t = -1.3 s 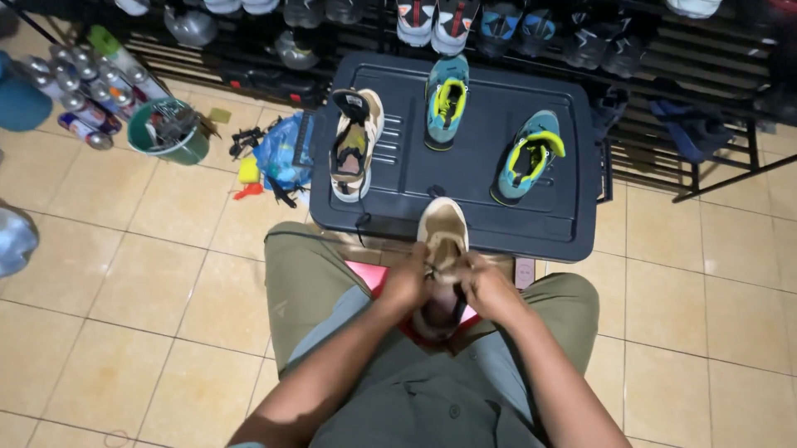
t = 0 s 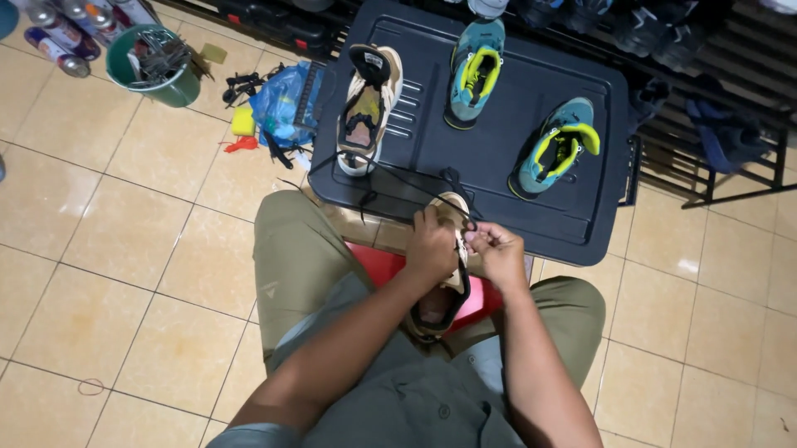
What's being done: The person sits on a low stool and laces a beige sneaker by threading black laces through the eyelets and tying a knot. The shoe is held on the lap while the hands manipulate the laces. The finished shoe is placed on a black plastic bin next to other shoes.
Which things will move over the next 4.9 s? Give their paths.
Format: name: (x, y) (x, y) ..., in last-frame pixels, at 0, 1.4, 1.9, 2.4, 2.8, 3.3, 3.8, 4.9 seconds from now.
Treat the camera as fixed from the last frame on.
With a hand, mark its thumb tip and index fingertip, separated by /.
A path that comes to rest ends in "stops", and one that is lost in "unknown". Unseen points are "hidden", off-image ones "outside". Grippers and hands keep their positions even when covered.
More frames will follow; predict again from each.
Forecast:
beige sneaker: (443, 274) (446, 261) (440, 249) (440, 269) stops
black shoelace: (417, 188) (408, 184) (407, 196) (395, 195) (488, 298) (485, 310) (442, 240) (487, 300)
left hand: (451, 248)/(446, 233) (459, 238)/(447, 237) (454, 300)/(453, 296) (460, 245)/(467, 233) (448, 244)/(460, 236) (432, 243)/(430, 261) (451, 238)/(447, 240) (423, 195)/(421, 216)
right hand: (468, 233)/(469, 224) (458, 242)/(462, 240) (457, 242)/(462, 236) (458, 268)/(457, 272) (621, 431)/(599, 437) (496, 370)/(481, 326) (447, 253)/(442, 246) (589, 321)/(561, 327)

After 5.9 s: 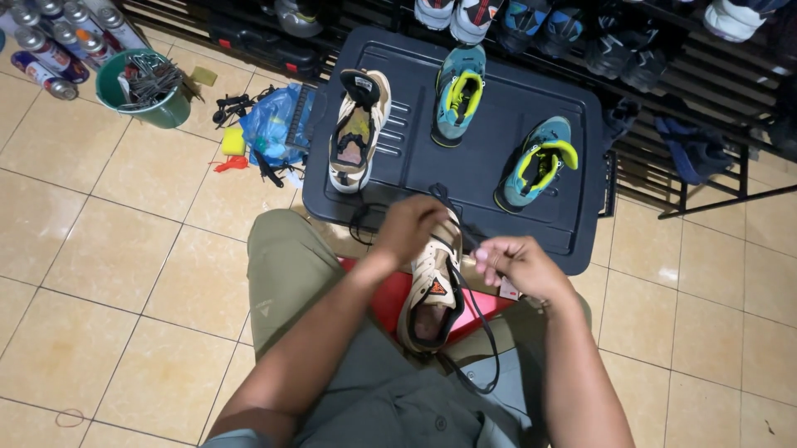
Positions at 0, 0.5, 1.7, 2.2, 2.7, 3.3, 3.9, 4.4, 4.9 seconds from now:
beige sneaker: (433, 279) (433, 279) (432, 274) (430, 276) (431, 276) (431, 277) (431, 279) (433, 270) (443, 257)
black shoelace: (461, 271) (445, 244) (383, 210) (382, 209) (383, 213) (384, 212) (384, 214) (408, 229) (450, 262)
left hand: (449, 215)/(450, 215) (421, 220)/(406, 205) (429, 251)/(425, 241) (427, 246)/(427, 238) (429, 245)/(428, 239) (429, 246)/(430, 241) (429, 243)/(427, 244) (429, 244)/(419, 238) (446, 311)/(449, 323)
right hand: (477, 251)/(476, 266) (451, 236)/(445, 228) (423, 234)/(428, 229) (427, 252)/(432, 249) (432, 249)/(440, 248) (432, 246)/(439, 245) (431, 246)/(435, 249) (438, 319)/(442, 321) (472, 306)/(469, 322)

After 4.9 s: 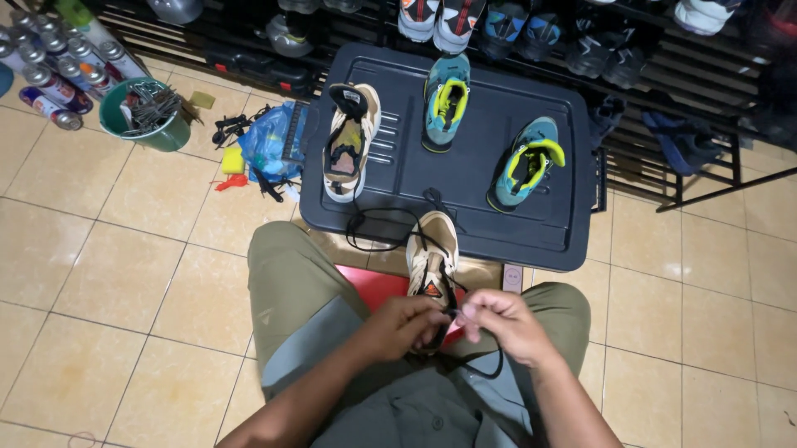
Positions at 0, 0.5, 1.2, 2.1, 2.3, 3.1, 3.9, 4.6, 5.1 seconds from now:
black shoelace: (442, 268) (443, 266) (428, 241) (436, 238) (435, 236) (438, 238) (432, 240) (455, 264) (459, 329)
left hand: (441, 316)/(444, 328) (438, 301)/(436, 308) (454, 272)/(458, 275) (459, 284)/(460, 296) (458, 285)/(461, 289) (470, 279)/(472, 281) (470, 283)/(474, 292) (457, 304)/(460, 261) (439, 273)/(421, 241)
right hand: (465, 310)/(463, 326) (458, 359)/(447, 353) (454, 295)/(454, 284) (467, 276)/(467, 277) (473, 268)/(471, 277) (498, 261)/(482, 259) (472, 278)/(465, 268) (510, 285)/(494, 291) outside

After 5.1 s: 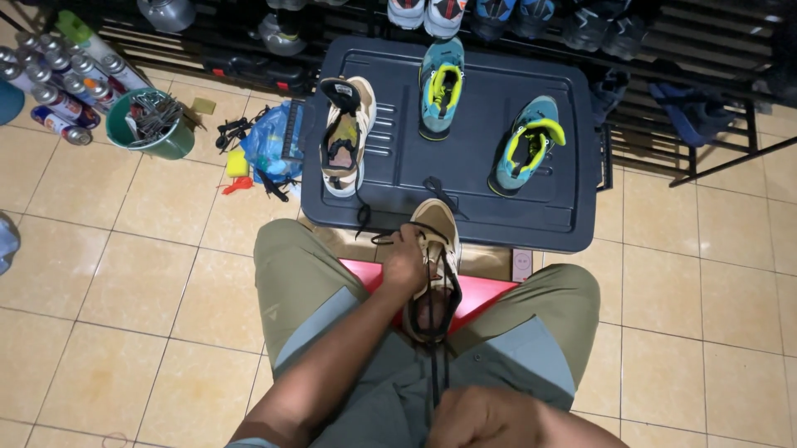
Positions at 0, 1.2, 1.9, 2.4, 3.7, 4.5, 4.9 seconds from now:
black shoelace: (437, 324) (422, 303) (435, 287) (408, 284) (412, 277) (436, 279) (415, 234)
left hand: (437, 267)/(416, 236) (443, 205)/(444, 211) (436, 309)/(451, 328) (390, 227)/(389, 227) (431, 252)/(431, 245) (413, 253)/(415, 250) (330, 236)/(339, 225)
right hand: outside (424, 372)/(437, 389) (455, 288)/(441, 263) (407, 303)/(407, 297) (408, 321)/(418, 328) (537, 337)/(532, 321) (666, 286)/(669, 276)

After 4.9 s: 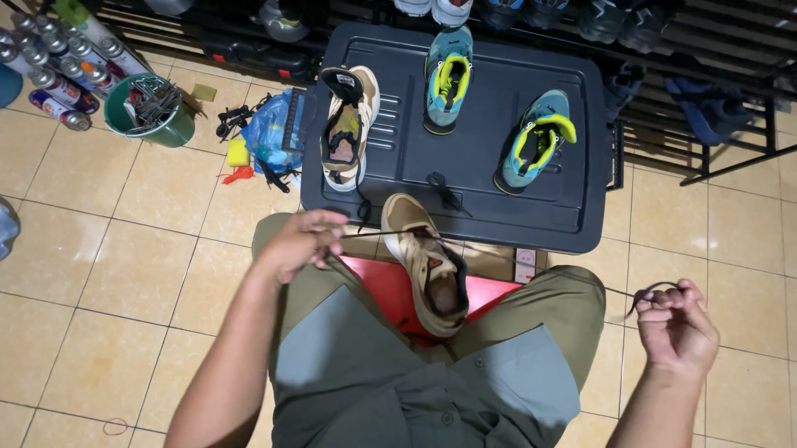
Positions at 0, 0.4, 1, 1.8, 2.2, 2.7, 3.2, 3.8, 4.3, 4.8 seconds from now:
black shoelace: (423, 234) (423, 232) (436, 241) (442, 238) (441, 238) (430, 236) (438, 239) (389, 248) (390, 243) (386, 242)
left hand: (336, 234)/(346, 223) (226, 213)/(222, 206) (417, 279)/(427, 264) (443, 257)/(444, 247) (442, 256)/(442, 248) (442, 256)/(443, 246) (432, 242)/(430, 248) (161, 275)/(162, 270) (354, 235)/(355, 218) (437, 250)/(436, 246)
right hand: (683, 294)/(686, 284) (760, 290)/(766, 281) (462, 249)/(456, 237) (463, 246)/(457, 248) (457, 246)/(456, 241) (444, 244)/(448, 247) (449, 252)/(451, 247) (446, 252)/(454, 244) (454, 253)/(448, 243) (467, 254)/(463, 228)

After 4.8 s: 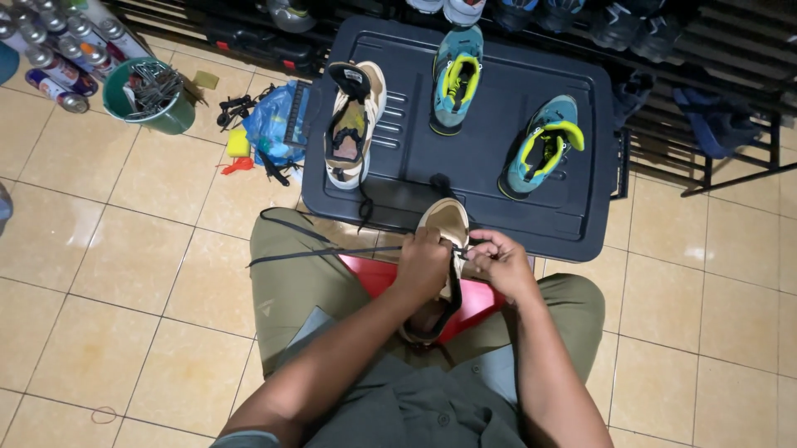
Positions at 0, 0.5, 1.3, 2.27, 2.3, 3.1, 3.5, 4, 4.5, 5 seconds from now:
black shoelace: (392, 246) (431, 242) (430, 242) (435, 243) (435, 243) (439, 243) (452, 260) (465, 231) (435, 234) (446, 228)
left hand: (443, 256)/(442, 252) (443, 301)/(441, 299) (447, 366)/(449, 365) (428, 239)/(427, 237) (430, 239)/(427, 238) (436, 249)/(446, 236) (446, 239)/(446, 243) (451, 227)/(466, 216) (374, 192)/(379, 188) (467, 244)/(475, 237)
right hand: (474, 261)/(470, 235) (474, 251)/(473, 233) (466, 249)/(465, 238) (458, 254)/(455, 251) (458, 254)/(455, 251) (450, 245)/(464, 235) (516, 244)/(528, 235) (488, 237)/(499, 222) (573, 292)/(567, 276) (471, 245)/(478, 227)

